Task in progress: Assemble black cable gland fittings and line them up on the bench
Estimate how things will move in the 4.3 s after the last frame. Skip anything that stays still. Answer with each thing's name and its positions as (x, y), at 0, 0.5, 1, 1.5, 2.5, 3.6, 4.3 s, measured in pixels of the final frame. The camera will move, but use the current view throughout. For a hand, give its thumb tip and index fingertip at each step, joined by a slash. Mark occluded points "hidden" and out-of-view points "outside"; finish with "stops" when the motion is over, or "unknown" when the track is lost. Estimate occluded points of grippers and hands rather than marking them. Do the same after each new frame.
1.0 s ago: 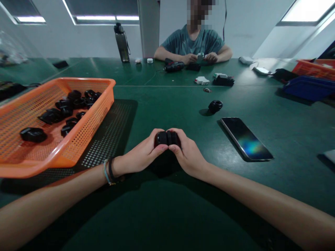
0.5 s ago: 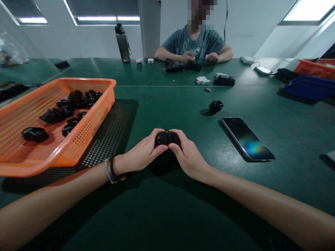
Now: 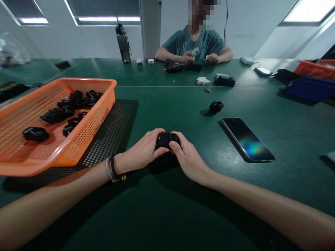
left hand: (170, 148)/(166, 138) (168, 141)/(166, 134) (168, 142)/(169, 140) (168, 142)/(169, 138) (173, 147)/(168, 137) (169, 142)/(167, 140) (170, 143)/(168, 136)
right hand: (168, 140)/(165, 139) (167, 139)/(165, 135) (167, 150)/(164, 134) (169, 147)/(165, 134) (169, 139)/(167, 138) (169, 147)/(166, 131) (171, 137)/(167, 136)

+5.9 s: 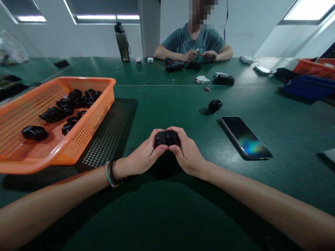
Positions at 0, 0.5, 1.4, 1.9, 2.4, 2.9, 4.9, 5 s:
assembled black cable gland: (167, 138) (168, 138) (171, 126) (233, 98) (225, 105) (218, 104) stops
left hand: (168, 143)/(168, 136) (173, 146)/(167, 136) (161, 137)/(162, 120) (164, 142)/(168, 133) (165, 143)/(169, 135) (165, 145)/(169, 136) unknown
right hand: (169, 147)/(164, 133) (171, 137)/(166, 136) (172, 135)/(166, 120) (229, 100)/(233, 93) (222, 109)/(222, 101) (217, 106)/(219, 98) unknown

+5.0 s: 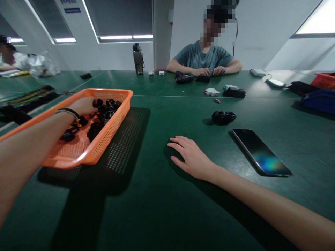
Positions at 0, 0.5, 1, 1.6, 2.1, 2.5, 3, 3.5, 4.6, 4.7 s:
black threaded gland body: (97, 103) (142, 106) (174, 151) (174, 153) (174, 153) (174, 153) (181, 150) (189, 148) (186, 144) (183, 143)
black gland cap nut: hidden hidden hidden hidden hidden (107, 88) (162, 149) (166, 149) (169, 145) (169, 145)
left hand: (102, 110)/(97, 107) (144, 110)/(147, 101) (177, 161)/(180, 149) (126, 88)/(123, 85) (109, 111)/(101, 111) (114, 88)/(103, 82) (164, 159)/(169, 145) (171, 159)/(172, 135) (175, 156)/(175, 142) (175, 153)/(175, 140)
right hand: (171, 157)/(167, 145) (174, 150)/(169, 144) (183, 141)/(178, 138) (182, 141)/(177, 139) (182, 142)/(176, 141) (182, 142)/(176, 141) (176, 158)/(173, 149) (184, 157)/(181, 139) (184, 151)/(181, 140) (183, 149)/(178, 138)

